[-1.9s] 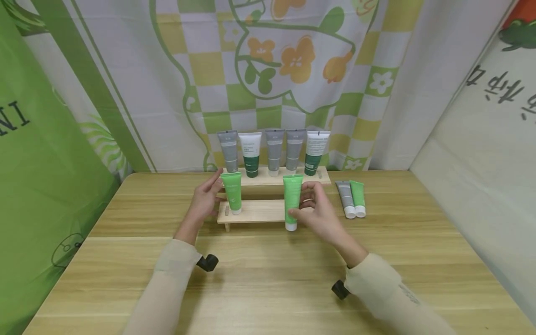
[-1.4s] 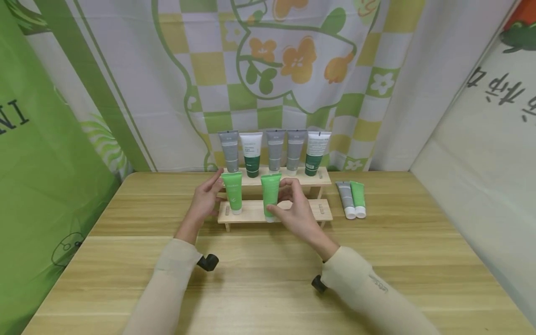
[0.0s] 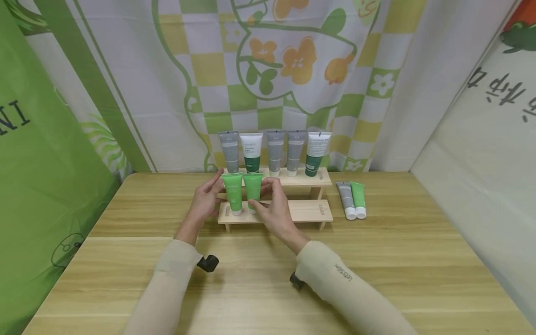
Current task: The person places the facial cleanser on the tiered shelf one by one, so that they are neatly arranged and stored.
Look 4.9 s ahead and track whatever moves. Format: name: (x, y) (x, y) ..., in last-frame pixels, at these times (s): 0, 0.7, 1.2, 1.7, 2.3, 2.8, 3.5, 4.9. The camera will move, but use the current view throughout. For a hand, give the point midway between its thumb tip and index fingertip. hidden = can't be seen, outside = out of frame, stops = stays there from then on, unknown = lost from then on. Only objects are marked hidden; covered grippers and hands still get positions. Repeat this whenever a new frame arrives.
right hand: (260, 193) (259, 193) (260, 193) (260, 192) (269, 199) (303, 201) (357, 197) (368, 195)

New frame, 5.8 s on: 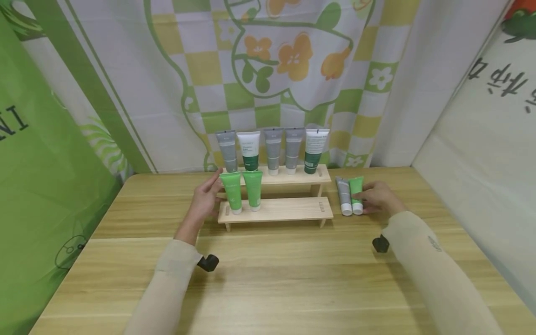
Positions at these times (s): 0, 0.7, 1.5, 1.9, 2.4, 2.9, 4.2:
light green cleanser tube: (357, 195) (359, 196) (348, 191) (330, 190) (305, 192) (283, 192) (278, 189)
right hand: (360, 193) (363, 194) (352, 191) (336, 191) (311, 193) (289, 191) (287, 191)

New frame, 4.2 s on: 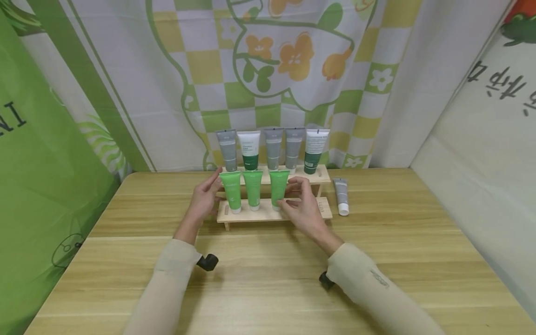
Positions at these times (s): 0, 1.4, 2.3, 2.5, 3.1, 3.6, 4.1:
right hand: (287, 191) (352, 183) (350, 188) (350, 190) (345, 193) stops

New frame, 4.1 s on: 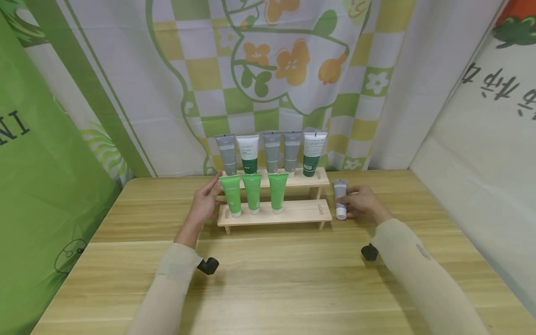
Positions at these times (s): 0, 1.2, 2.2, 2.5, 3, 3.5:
gray cleanser tube: (340, 199) (340, 192) (313, 191) (306, 192) stops
right hand: (344, 196) (345, 191) (319, 191) (312, 191) (308, 191) (308, 193)

